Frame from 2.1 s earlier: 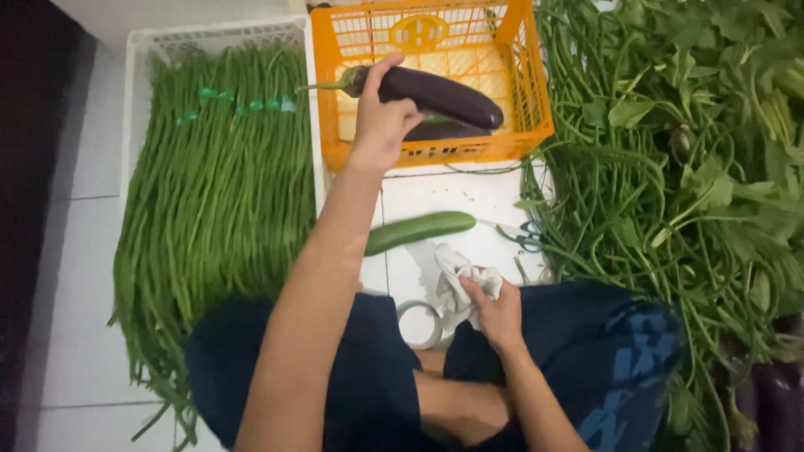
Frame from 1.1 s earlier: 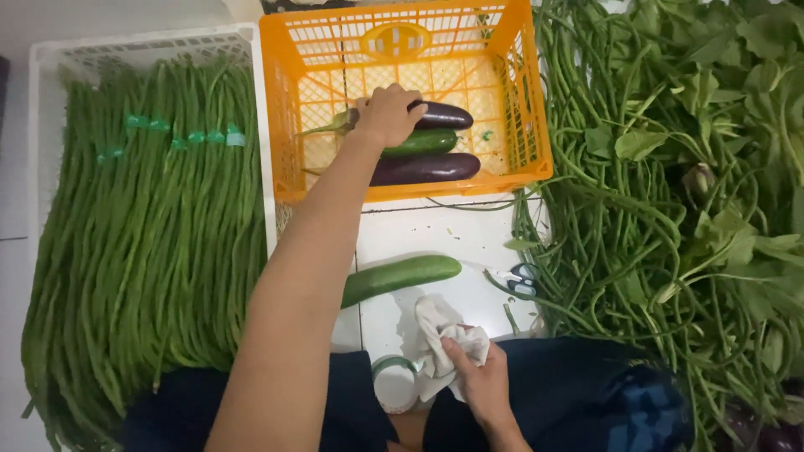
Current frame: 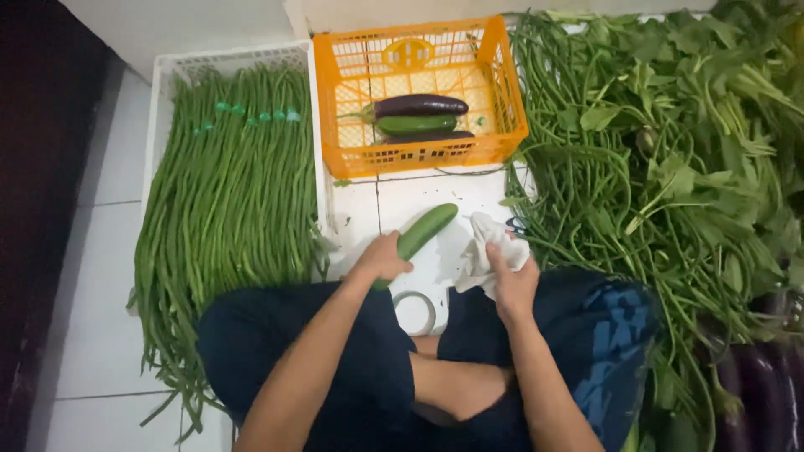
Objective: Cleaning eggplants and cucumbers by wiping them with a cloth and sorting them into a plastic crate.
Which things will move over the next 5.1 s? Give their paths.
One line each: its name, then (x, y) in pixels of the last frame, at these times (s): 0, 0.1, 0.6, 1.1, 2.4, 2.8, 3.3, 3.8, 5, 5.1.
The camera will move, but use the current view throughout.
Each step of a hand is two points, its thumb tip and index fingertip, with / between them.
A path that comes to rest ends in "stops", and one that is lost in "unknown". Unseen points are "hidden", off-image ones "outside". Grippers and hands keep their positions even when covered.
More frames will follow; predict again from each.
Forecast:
long green cucumber: (413, 240) (421, 247) (410, 230) (425, 243) (430, 257) (431, 255) (419, 236) (430, 240) (426, 257) (421, 246)
white cloth: (489, 255) (492, 239) (417, 298) (434, 200) (451, 205) (439, 227) (403, 299) (417, 248) (430, 222) (404, 285)
left hand: (408, 265)/(400, 241) (426, 267)/(413, 255) (392, 234)/(413, 235) (406, 242)/(427, 244) (413, 245)/(434, 243) (411, 251)/(429, 256) (398, 243)/(418, 234) (404, 250)/(411, 233) (405, 259)/(424, 242) (407, 262)/(428, 243)
right hand: (486, 244)/(503, 237) (487, 239)/(504, 226) (428, 304)/(420, 296) (450, 219)/(444, 208) (451, 225)/(463, 212) (459, 232)/(462, 222) (414, 297)/(421, 297) (435, 259)/(431, 251) (443, 242)/(440, 223) (424, 309)/(411, 287)

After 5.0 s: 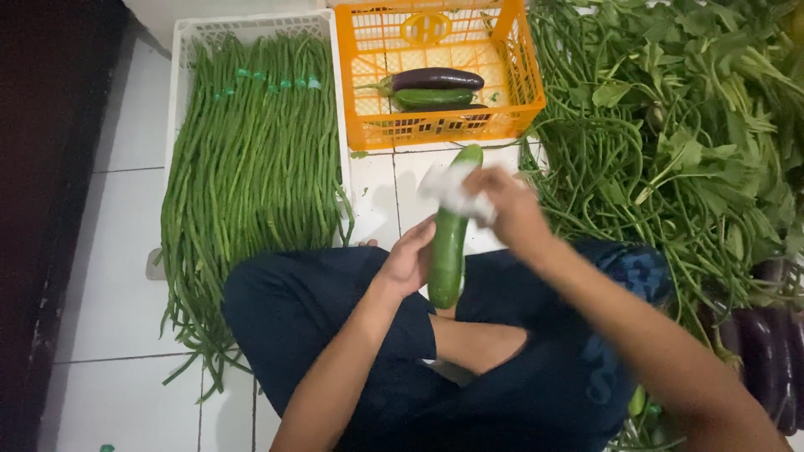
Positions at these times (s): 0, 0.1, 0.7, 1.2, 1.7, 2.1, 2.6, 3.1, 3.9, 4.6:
white cloth: (457, 191) (431, 251) (469, 176) (458, 191) (431, 303) (475, 148) (466, 189) (424, 288) (435, 294) (435, 287)
left hand: (431, 227)/(449, 213) (434, 229)/(455, 211) (435, 229)/(450, 212) (429, 220)/(443, 199) (427, 212)/(433, 191) (432, 219)/(446, 198) (434, 228)/(444, 206) (428, 215)/(448, 204) (432, 221)/(444, 210) (435, 223)/(443, 213)
right hand: (468, 211)/(467, 192) (450, 274)/(438, 252) (487, 196)/(477, 180) (479, 198)/(463, 185) (431, 310)/(425, 304) (493, 160)/(483, 139) (490, 195)/(476, 183) (445, 298)/(429, 286) (449, 292)/(438, 290) (452, 293)/(438, 289)

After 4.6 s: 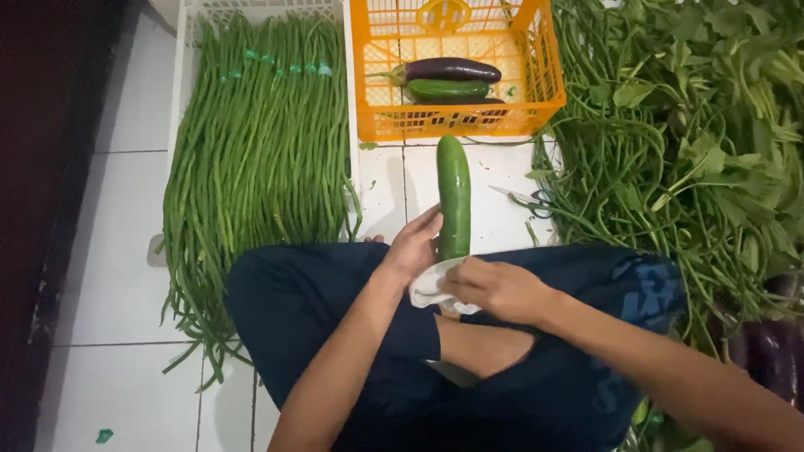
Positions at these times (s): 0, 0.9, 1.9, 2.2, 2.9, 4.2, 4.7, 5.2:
long green cucumber: (455, 213) (464, 229) (413, 194) (415, 193) (460, 29) (446, 35) stops
white cloth: (438, 286) (478, 179) (446, 283) (453, 266) (462, 210) (466, 200) (473, 206) (422, 100)
left hand: (439, 216)/(448, 205) (447, 225)/(455, 207) (398, 198)/(408, 188) (400, 197)/(410, 184) (451, 46)/(465, 12) (460, 52)/(462, 38) (427, 229)/(429, 223) (437, 248)/(442, 231)
right hand: (457, 293)/(442, 287) (505, 191)/(490, 173) (466, 283)/(446, 267) (460, 237)/(458, 234) (463, 215)/(460, 204) (469, 197)/(470, 194) (476, 197)/(478, 192) (445, 101)/(447, 92)

